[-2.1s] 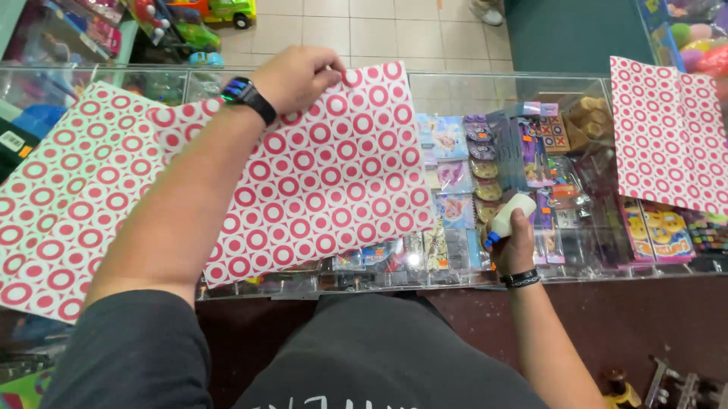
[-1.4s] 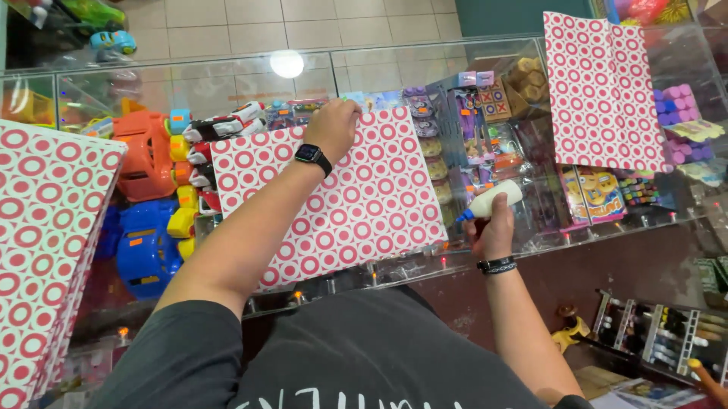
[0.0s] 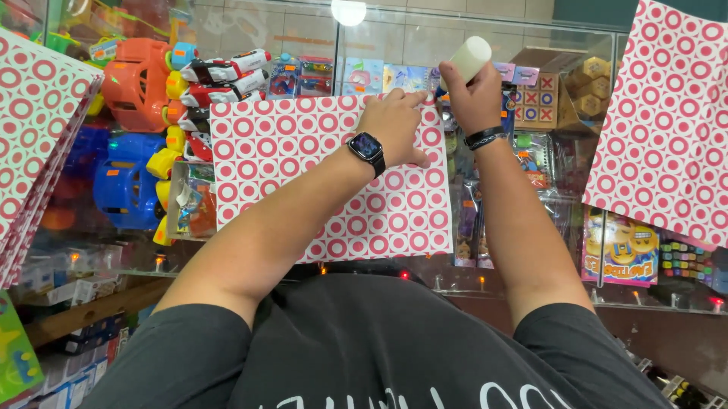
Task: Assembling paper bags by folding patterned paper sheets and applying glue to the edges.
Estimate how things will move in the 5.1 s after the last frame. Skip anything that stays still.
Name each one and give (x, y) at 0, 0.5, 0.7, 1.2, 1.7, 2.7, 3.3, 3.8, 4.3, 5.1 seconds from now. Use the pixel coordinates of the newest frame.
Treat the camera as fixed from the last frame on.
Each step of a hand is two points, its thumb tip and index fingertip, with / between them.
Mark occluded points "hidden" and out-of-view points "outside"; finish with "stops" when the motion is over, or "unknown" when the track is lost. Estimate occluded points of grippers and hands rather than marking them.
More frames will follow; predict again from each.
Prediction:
red and white circle-patterned paper bag: (332, 181) (330, 179) (330, 178) (331, 175) (330, 172) (326, 178) (324, 188) (300, 243) (290, 278) (326, 292)
white glue bottle with blue cap: (465, 61) (468, 90) (469, 103) (470, 141) (475, 179) (519, 199) (543, 190) stops
left hand: (431, 165)/(413, 128) (430, 170)/(408, 134) (428, 170)/(406, 134) (428, 170)/(405, 136) (430, 169)/(400, 138) (412, 125)/(391, 136) (366, 152)/(364, 106) (332, 193)/(313, 142) (289, 256)/(266, 205) (253, 294)/(254, 274)
right hand: (442, 64)/(456, 75) (444, 91)/(455, 99) (446, 105)/(457, 112) (451, 146)/(457, 148) (454, 186)/(462, 195) (505, 197)/(517, 234) (411, 279)/(433, 292) (304, 331)/(308, 343) (314, 337)/(322, 336) (403, 293)/(411, 290)

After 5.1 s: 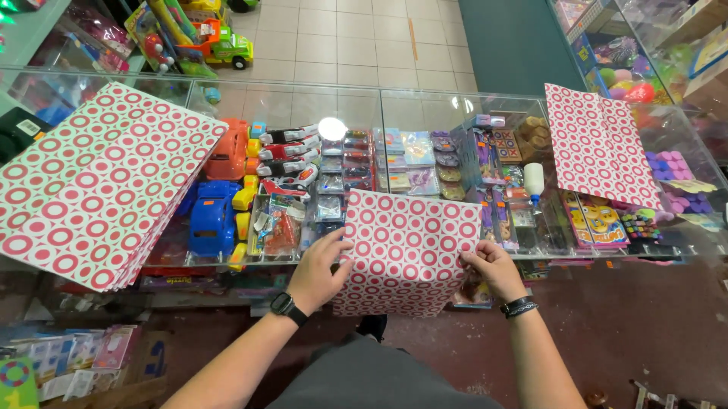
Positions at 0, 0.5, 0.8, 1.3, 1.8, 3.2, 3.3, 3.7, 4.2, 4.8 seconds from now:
red and white circle-patterned paper bag: (407, 259) (415, 231) (413, 225) (398, 224) (386, 222) stops
left hand: (353, 263)/(352, 247) (353, 219)/(345, 190) (352, 205)/(351, 189) (344, 198)/(349, 186) (328, 189)/(336, 181) (328, 192)/(326, 191) (329, 192)/(327, 191) (327, 193)/(326, 192) (330, 196)/(327, 195) (329, 197)/(333, 196)
right hand: (464, 254)/(469, 253) (468, 226)/(472, 198) (462, 215)/(476, 175) (433, 205)/(451, 167) (369, 209)/(362, 180) (365, 202)/(355, 185) (365, 201)/(354, 185) (364, 197)/(355, 190) (363, 198)/(355, 190) (396, 196)/(391, 174)

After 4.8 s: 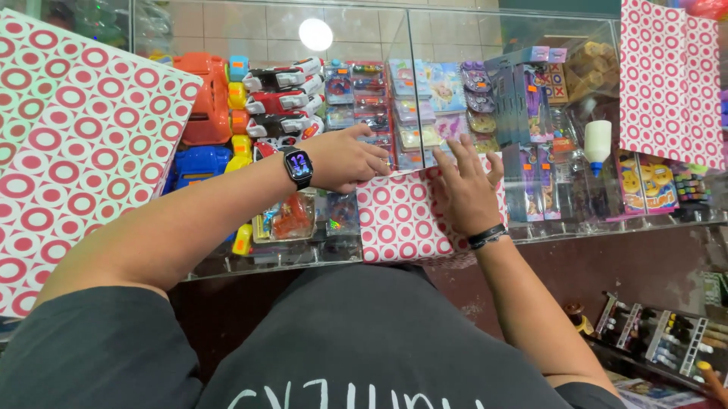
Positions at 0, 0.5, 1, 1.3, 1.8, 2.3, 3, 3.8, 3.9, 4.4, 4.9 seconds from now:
left hand: (357, 182)/(361, 179) (356, 183)/(359, 181) (362, 187)/(363, 182) (392, 175)/(393, 173) (395, 175)/(416, 172) (394, 174)/(420, 170) (395, 174)/(425, 169) (393, 172)/(430, 167) (395, 171)/(435, 168) (387, 174)/(447, 169) (390, 177)/(438, 172)
right hand: (440, 176)/(437, 151) (488, 182)/(494, 145) (419, 194)/(408, 170) (426, 192)/(414, 170) (443, 181)/(443, 171) (469, 198)/(463, 175) (440, 193)/(438, 167) (461, 189)/(460, 165) (469, 188)/(468, 161) (486, 187)/(485, 161) (488, 187)/(488, 160)

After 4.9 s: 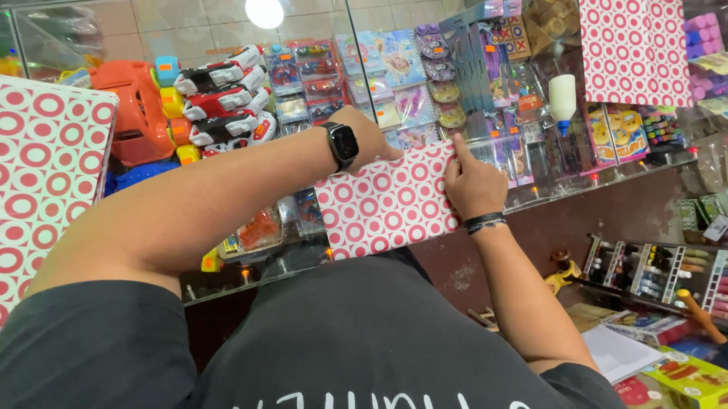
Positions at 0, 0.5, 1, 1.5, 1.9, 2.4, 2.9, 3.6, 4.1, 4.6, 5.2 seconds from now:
left hand: (351, 171)/(401, 158) (315, 177)/(330, 174) (354, 183)/(346, 168) (364, 166)/(362, 168) (363, 166)/(363, 171) (361, 173)/(363, 177) (359, 167)/(360, 170) (360, 172)/(363, 169) (360, 174)/(364, 170) (358, 176)/(359, 170) (323, 181)/(316, 181)
right hand: (454, 166)/(451, 137) (453, 165)/(454, 137) (398, 171)/(408, 144) (389, 173)/(375, 153) (382, 173)/(373, 155) (392, 189)/(376, 154) (391, 191)/(376, 157) (403, 185)/(395, 155) (417, 179)/(412, 149) (452, 170)/(452, 140) (459, 170)/(461, 139)

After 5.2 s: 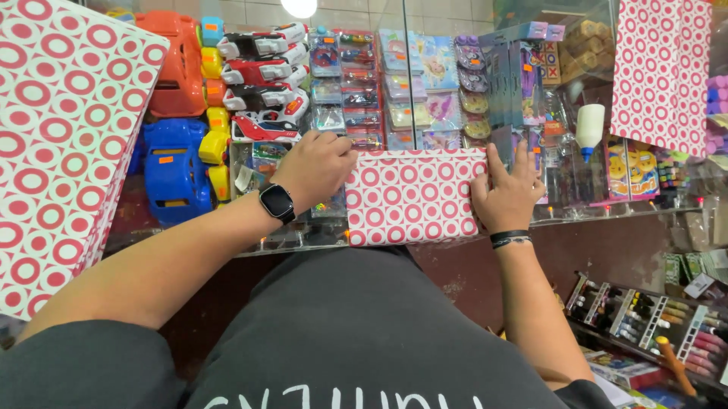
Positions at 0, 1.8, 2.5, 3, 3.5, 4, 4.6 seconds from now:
red and white circle-patterned paper bag: (419, 199) outside (408, 105) (420, 110) (430, 114) (431, 122) (428, 111)
right hand: (483, 177)/(489, 147) outside (476, 207)/(469, 196) (424, 229)/(433, 195) (435, 240)/(451, 197) (460, 234)/(486, 194) (473, 228)/(492, 195)

